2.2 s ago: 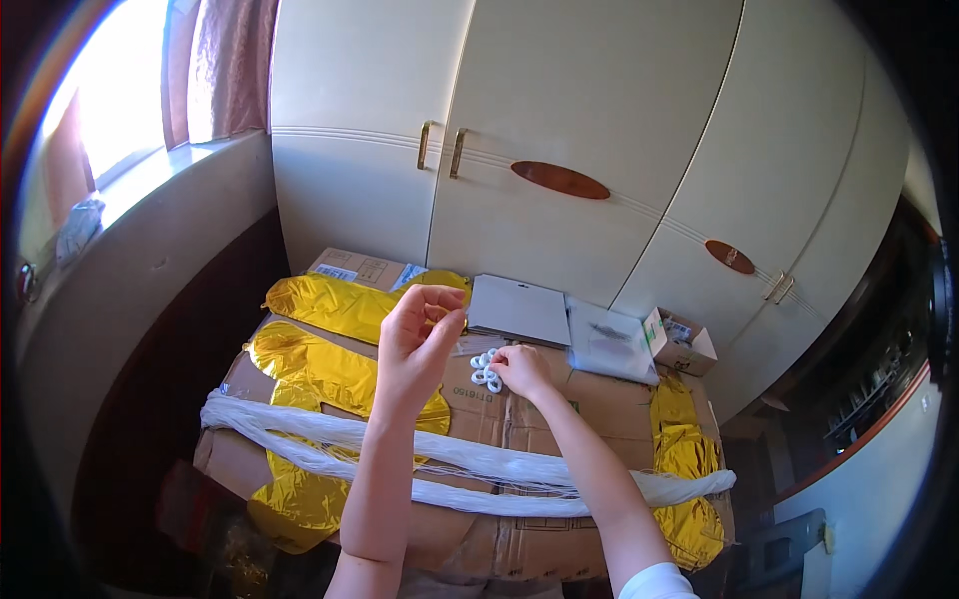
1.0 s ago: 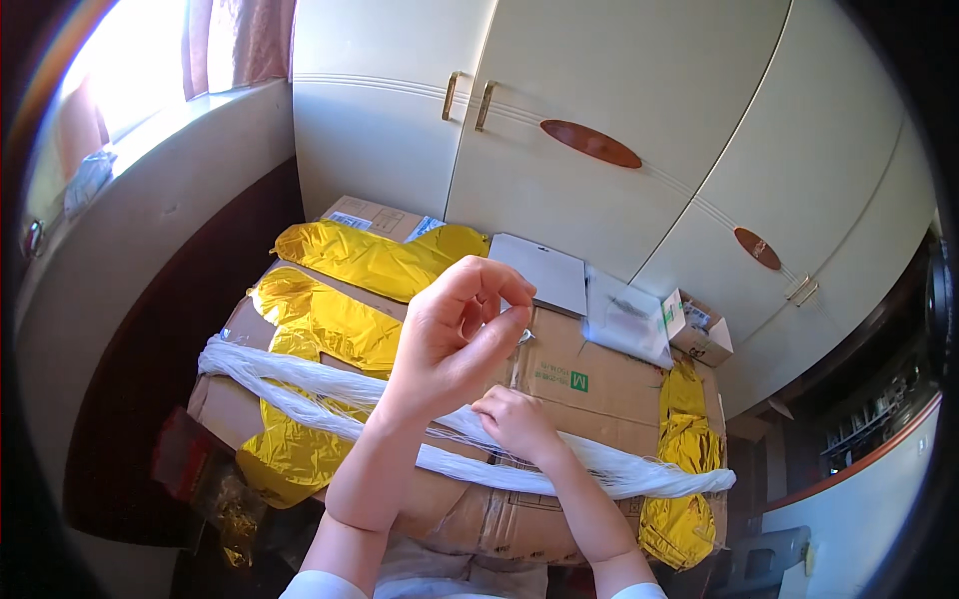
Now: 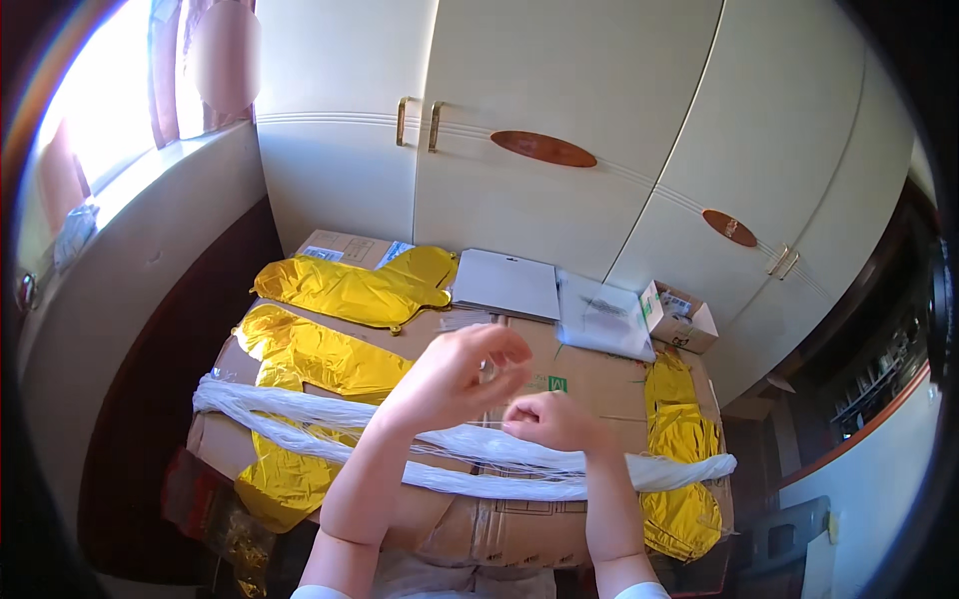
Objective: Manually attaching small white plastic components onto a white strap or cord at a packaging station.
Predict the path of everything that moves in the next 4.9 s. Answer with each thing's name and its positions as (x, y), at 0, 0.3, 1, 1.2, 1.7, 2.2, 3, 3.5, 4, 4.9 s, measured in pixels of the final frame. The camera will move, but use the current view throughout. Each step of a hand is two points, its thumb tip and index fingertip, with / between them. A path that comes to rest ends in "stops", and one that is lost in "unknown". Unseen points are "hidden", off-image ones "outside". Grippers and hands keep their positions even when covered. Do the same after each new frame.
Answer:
white string coil: (506, 416) (558, 402) (562, 397) (550, 398) (559, 360) (552, 387) (519, 303) (557, 396) (560, 405) (463, 471)
left hand: (527, 377)/(524, 356) (549, 423)/(539, 401) (557, 384)/(554, 396) (510, 342)/(522, 357) (500, 328)/(489, 327) (506, 338)/(500, 342) (525, 339)/(530, 331) (534, 368)/(525, 374) (545, 410)/(552, 417) (448, 484)/(436, 498)
right hand: (507, 428)/(510, 424) (568, 405)/(570, 405) (553, 417)/(538, 391) (584, 424)/(579, 427) (644, 380)/(629, 386) (605, 410)/(597, 414) (540, 428)/(540, 423) (579, 420)/(567, 422) (571, 403)/(573, 404) (499, 488)/(510, 484)

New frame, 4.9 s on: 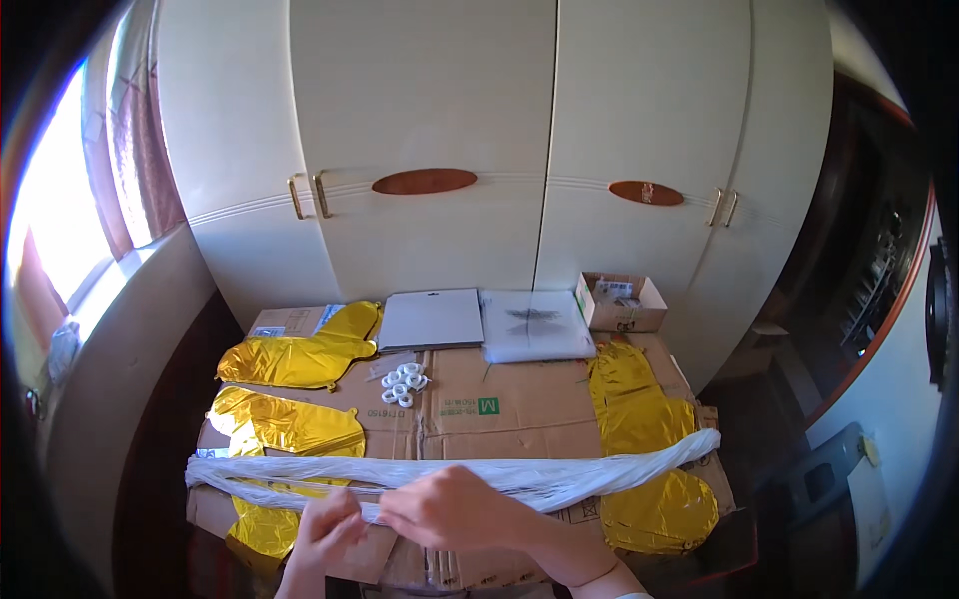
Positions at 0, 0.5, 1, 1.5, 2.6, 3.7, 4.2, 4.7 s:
white string coil: (364, 506) (345, 589) (323, 581) (323, 556) (398, 444) (385, 354) (383, 349) (376, 348)
left hand: (361, 519)/(357, 533) outside (291, 591)/(302, 577) (315, 569)/(319, 561) (374, 466)/(395, 448) (440, 421)/(441, 420) (427, 402)/(439, 396) (423, 400)/(433, 380)
right hand: (390, 517)/(404, 513) (355, 585)/(359, 575) (350, 574)/(349, 567) (350, 591)/(353, 583) (419, 448)/(413, 440) (443, 405)/(451, 402) (445, 393)/(440, 387) (443, 407)/(434, 396)

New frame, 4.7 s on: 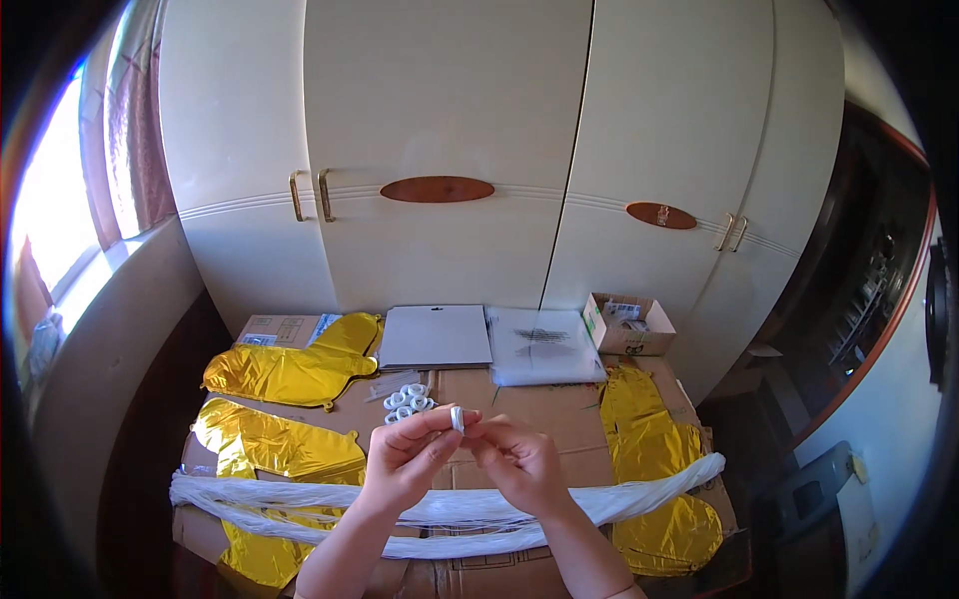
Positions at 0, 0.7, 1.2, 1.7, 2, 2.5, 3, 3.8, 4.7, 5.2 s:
white string coil: (457, 419) (466, 453) (456, 451) (427, 410) (424, 406) (437, 415) (426, 418) stops
white string coil: hidden hidden hidden hidden hidden hidden hidden hidden (412, 480) (454, 436)
left hand: (455, 437)/(467, 415) (463, 460)/(471, 458) (457, 459)/(439, 439) (312, 379)/(303, 376) (242, 386)/(237, 383) (213, 395)/(206, 388) (206, 402)/(206, 398) outside unknown
right hand: (474, 443)/(464, 430) (480, 456)/(467, 440) (466, 449)/(464, 441) (433, 402)/(431, 401) (422, 400)/(423, 399) (435, 411)/(439, 408) (430, 420)/(432, 416) (433, 512)/(432, 509) (409, 487)/(413, 476) (478, 418)/(481, 405)

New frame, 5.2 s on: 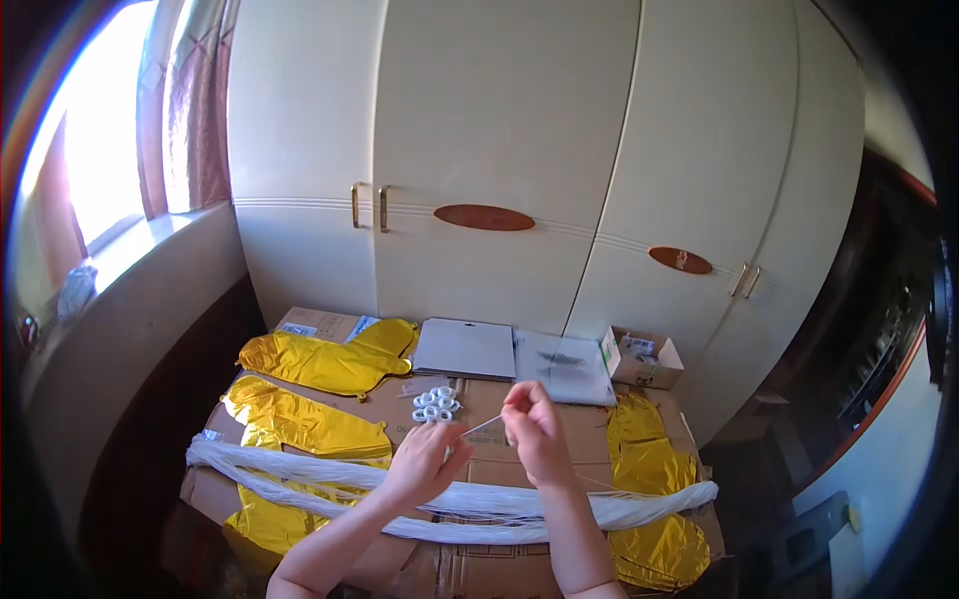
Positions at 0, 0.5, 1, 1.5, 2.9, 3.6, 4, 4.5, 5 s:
white string coil: (481, 425) (447, 449) (419, 448) (398, 444) (425, 443) (413, 432) (414, 432) (427, 457) (415, 455)
left hand: (467, 449)/(461, 431) (450, 474)/(452, 467) (412, 459)/(424, 460) (375, 431)/(381, 435) (411, 436)/(418, 445) (408, 442)/(425, 438) (406, 438)/(423, 440) (414, 453)/(425, 455) (401, 458)/(415, 463)
right hand: (504, 410)/(508, 399) (474, 423)/(473, 400) (436, 443)/(430, 420) (421, 466)/(412, 470) (438, 466)/(438, 473) (430, 464)/(431, 465) (432, 469)/(434, 467) (439, 460)/(440, 462) (439, 454)/(440, 458)

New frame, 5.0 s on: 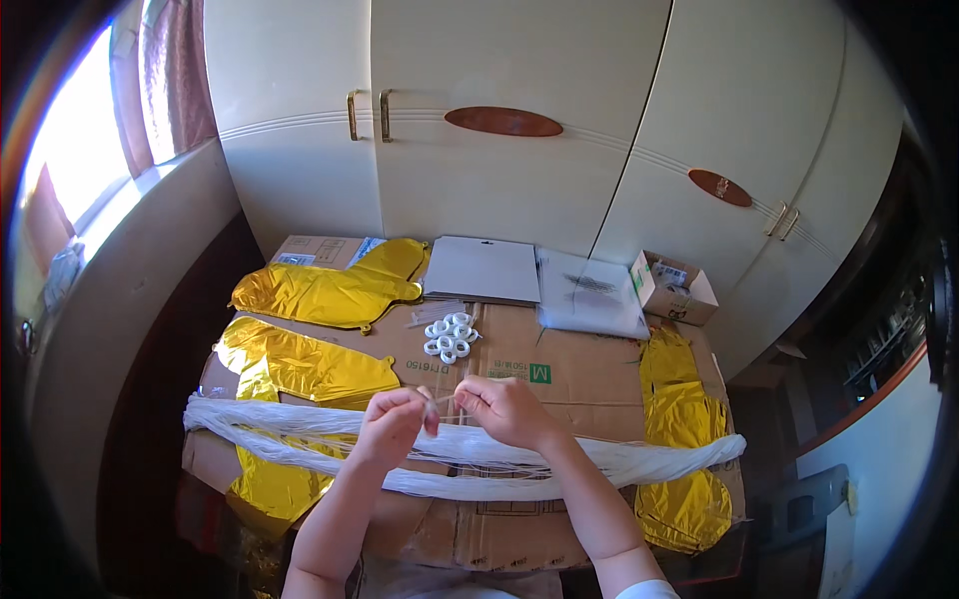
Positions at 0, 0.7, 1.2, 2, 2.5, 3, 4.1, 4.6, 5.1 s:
white string coil: (430, 401) (440, 404) (429, 372) (446, 402) (454, 405) (440, 378) (451, 397) stops
left hand: (414, 408)/(431, 413) (432, 409)/(448, 404) (422, 387)/(435, 377) (441, 412)/(456, 399) (455, 415)/(462, 405) (438, 400)/(449, 371) (452, 407)/(462, 404) (442, 411)/(451, 409) (440, 404)/(450, 403)
right hand: (459, 399)/(460, 403) (464, 394)/(463, 393) (448, 414)/(451, 413) (463, 386)/(463, 385) (463, 394)/(468, 388) (454, 391)/(455, 379) (469, 404)/(460, 393) stops

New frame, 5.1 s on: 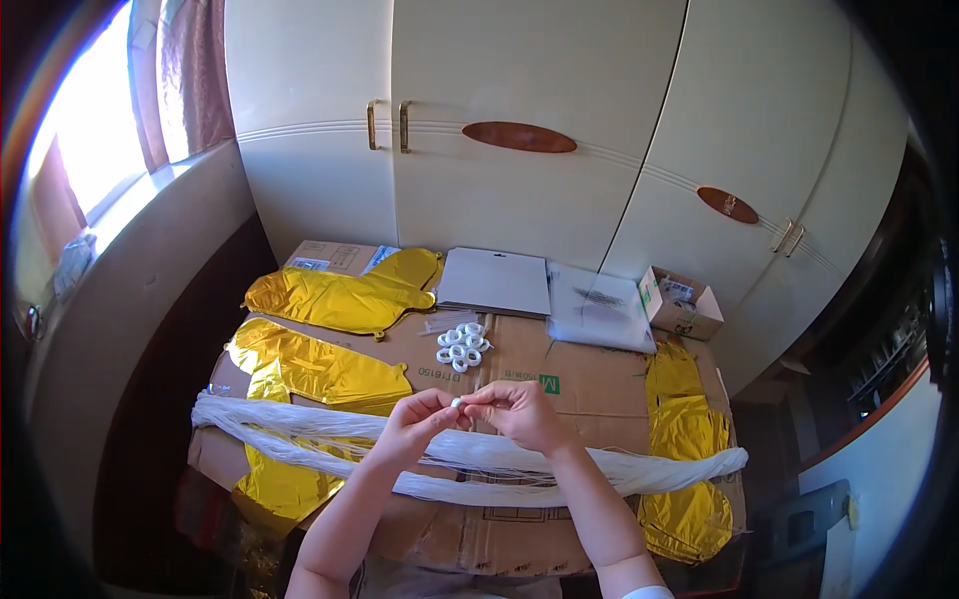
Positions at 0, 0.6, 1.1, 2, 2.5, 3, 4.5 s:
white string coil: (457, 404) (472, 371) (473, 333) hidden hidden hidden hidden
left hand: (451, 410)/(460, 409) (424, 377)/(417, 371) (414, 371)/(408, 368) (466, 428)/(466, 423) (470, 454)/(469, 449) (481, 450)/(481, 443) (460, 424)/(461, 444)
right hand: (470, 409)/(464, 402) (483, 365)/(479, 363) (471, 337)/(474, 334) (490, 450)/(488, 443) (485, 452)/(487, 449) (492, 451)/(497, 437) (533, 436)/(529, 447)

